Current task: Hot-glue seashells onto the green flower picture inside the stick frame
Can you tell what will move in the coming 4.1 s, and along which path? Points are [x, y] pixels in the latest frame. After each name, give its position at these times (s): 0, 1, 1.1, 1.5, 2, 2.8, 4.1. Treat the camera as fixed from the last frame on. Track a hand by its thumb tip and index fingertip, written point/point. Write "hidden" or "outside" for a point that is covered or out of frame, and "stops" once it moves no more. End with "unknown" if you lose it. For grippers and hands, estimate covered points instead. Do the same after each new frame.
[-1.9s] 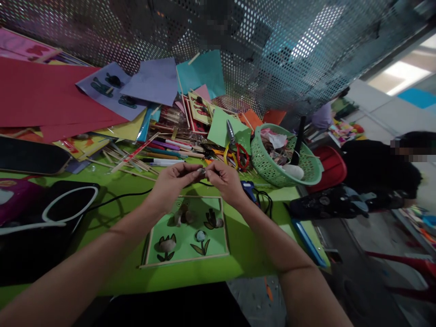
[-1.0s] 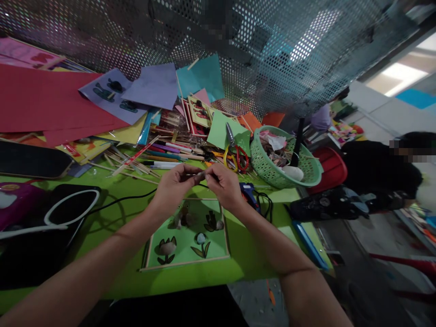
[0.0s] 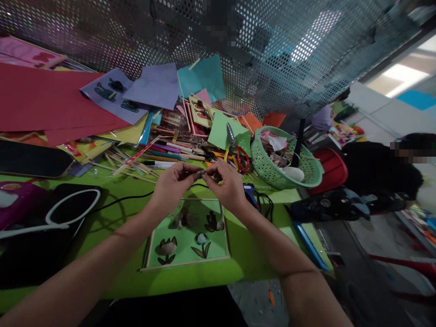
right hand: [204, 174]/[206, 176] [212, 169]/[214, 172] [211, 167]/[212, 172] [203, 174]/[212, 185] [205, 174]/[210, 185] [207, 173]/[208, 185] [205, 174]/[204, 174]

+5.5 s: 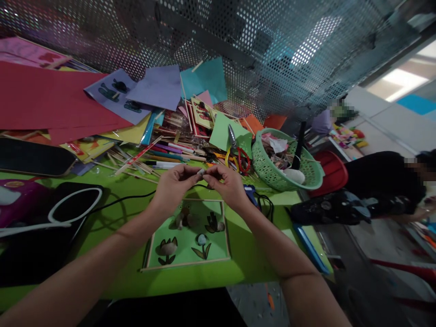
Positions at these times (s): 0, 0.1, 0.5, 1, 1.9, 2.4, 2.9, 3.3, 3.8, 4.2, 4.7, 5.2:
right hand: [203, 176]/[205, 177] [202, 177]/[205, 178] [204, 174]/[205, 178] [206, 173]/[206, 178] [203, 175]/[205, 175] [204, 177]/[207, 179] [205, 176]/[207, 179] [206, 176]/[207, 180] [204, 177]/[211, 186] [205, 175]/[213, 185] [205, 177]/[212, 186] [206, 176]/[208, 186]

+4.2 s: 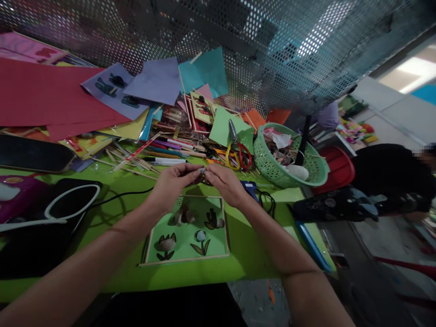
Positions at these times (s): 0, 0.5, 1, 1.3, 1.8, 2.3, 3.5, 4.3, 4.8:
small pale seashell: [202, 171] [202, 171] [203, 172] [203, 172] [204, 171] [204, 171] [200, 170] [203, 172] [214, 188]
left hand: [206, 172]/[203, 167] [205, 172]/[203, 167] [204, 171]/[203, 168] [206, 172]/[204, 168] [206, 172]/[204, 168] [205, 171]/[205, 167] [202, 169]/[201, 165] [201, 170]/[204, 167] [219, 191]/[216, 184]
right hand: [204, 171]/[211, 181] [203, 173]/[211, 183] [204, 172]/[207, 183] [202, 175]/[207, 183] [204, 173]/[213, 182] [205, 171]/[213, 181] [205, 171]/[204, 172] [235, 193]/[232, 190] [253, 230]/[256, 217]

